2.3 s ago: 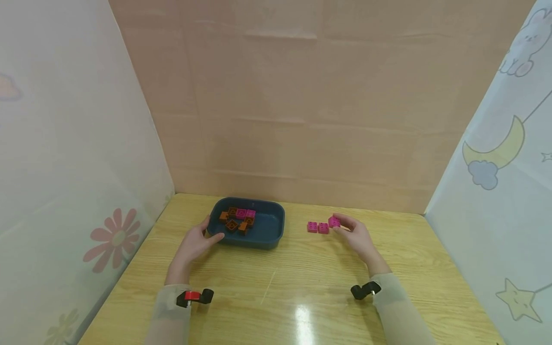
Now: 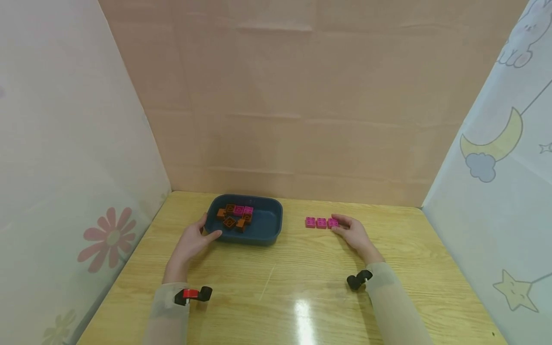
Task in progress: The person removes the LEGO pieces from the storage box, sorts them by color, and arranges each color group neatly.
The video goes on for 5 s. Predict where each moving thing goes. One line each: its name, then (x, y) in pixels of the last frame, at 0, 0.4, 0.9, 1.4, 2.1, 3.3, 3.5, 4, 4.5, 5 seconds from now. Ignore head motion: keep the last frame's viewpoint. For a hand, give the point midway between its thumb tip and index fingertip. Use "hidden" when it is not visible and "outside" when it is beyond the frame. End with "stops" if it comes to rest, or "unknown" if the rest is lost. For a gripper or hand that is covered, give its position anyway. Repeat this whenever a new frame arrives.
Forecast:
right hand: (338, 223) (338, 222) (340, 222) (344, 210) (319, 207) (253, 206) (252, 206) (251, 209) stops

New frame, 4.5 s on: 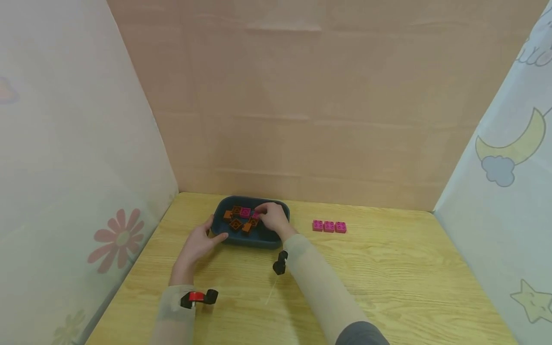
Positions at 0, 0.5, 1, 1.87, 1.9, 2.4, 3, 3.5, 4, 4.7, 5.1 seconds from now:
pink LEGO brick: (256, 216) (257, 216) (258, 216) (263, 213) (263, 213) (268, 210) (280, 210) (306, 209) (344, 215) (352, 227) (351, 228)
right hand: (259, 214) (259, 214) (261, 217) (266, 213) (266, 213) (270, 212) (284, 211) (312, 210) (351, 215) (360, 227) (358, 228)

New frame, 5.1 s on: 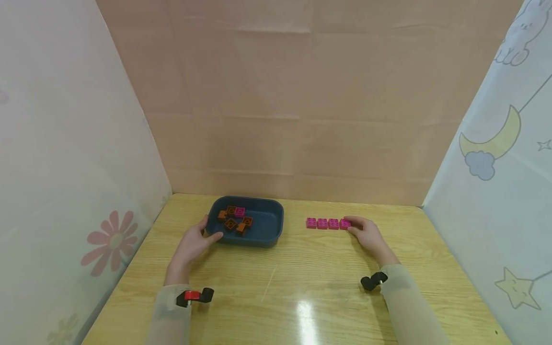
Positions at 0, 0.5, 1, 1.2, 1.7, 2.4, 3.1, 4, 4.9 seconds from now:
right hand: (352, 224) (352, 224) (353, 224) (355, 223) (357, 218) (338, 211) (287, 205) (247, 208) (241, 213)

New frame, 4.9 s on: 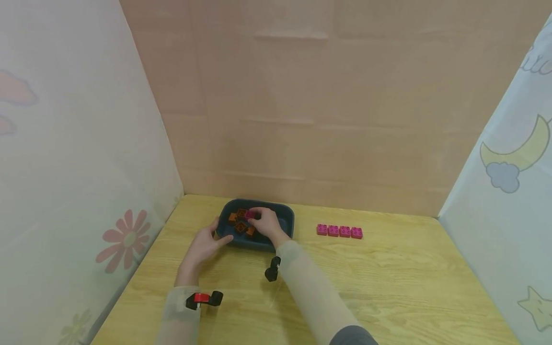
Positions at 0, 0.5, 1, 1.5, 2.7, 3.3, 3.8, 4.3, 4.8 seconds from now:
pink LEGO brick: (249, 215) (250, 216) (250, 216) (250, 216) (274, 204) (343, 215) (375, 227) (371, 231) (369, 233)
right hand: (251, 216) (253, 218) (253, 219) (254, 220) (277, 203) (348, 213) (380, 227) (373, 232) (371, 233)

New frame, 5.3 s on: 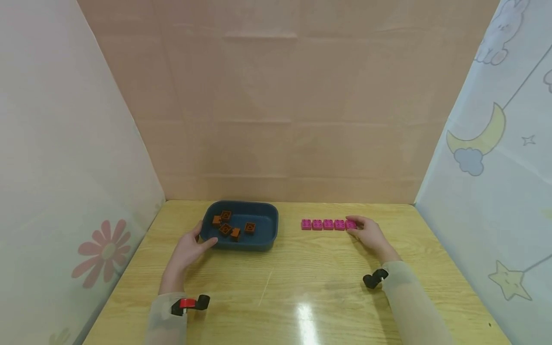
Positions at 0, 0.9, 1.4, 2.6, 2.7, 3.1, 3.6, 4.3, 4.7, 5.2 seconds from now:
right hand: (353, 225) (356, 224) (346, 207) (246, 226) (247, 227) (248, 228) (253, 228) (253, 227) (251, 224) (248, 219)

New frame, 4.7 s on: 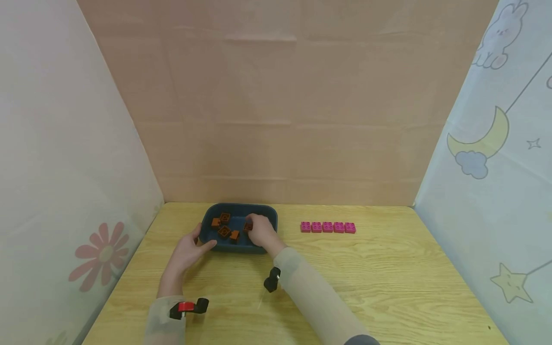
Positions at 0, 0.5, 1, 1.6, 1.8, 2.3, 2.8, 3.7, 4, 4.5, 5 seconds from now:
brown LEGO brick: (248, 225) (249, 219) (265, 213) (304, 219) (309, 226) (312, 239) stops
right hand: (250, 226) (247, 221) (264, 212) (306, 219) (312, 226) (314, 240) (313, 242) (313, 242) (312, 242) (313, 237) (262, 226)

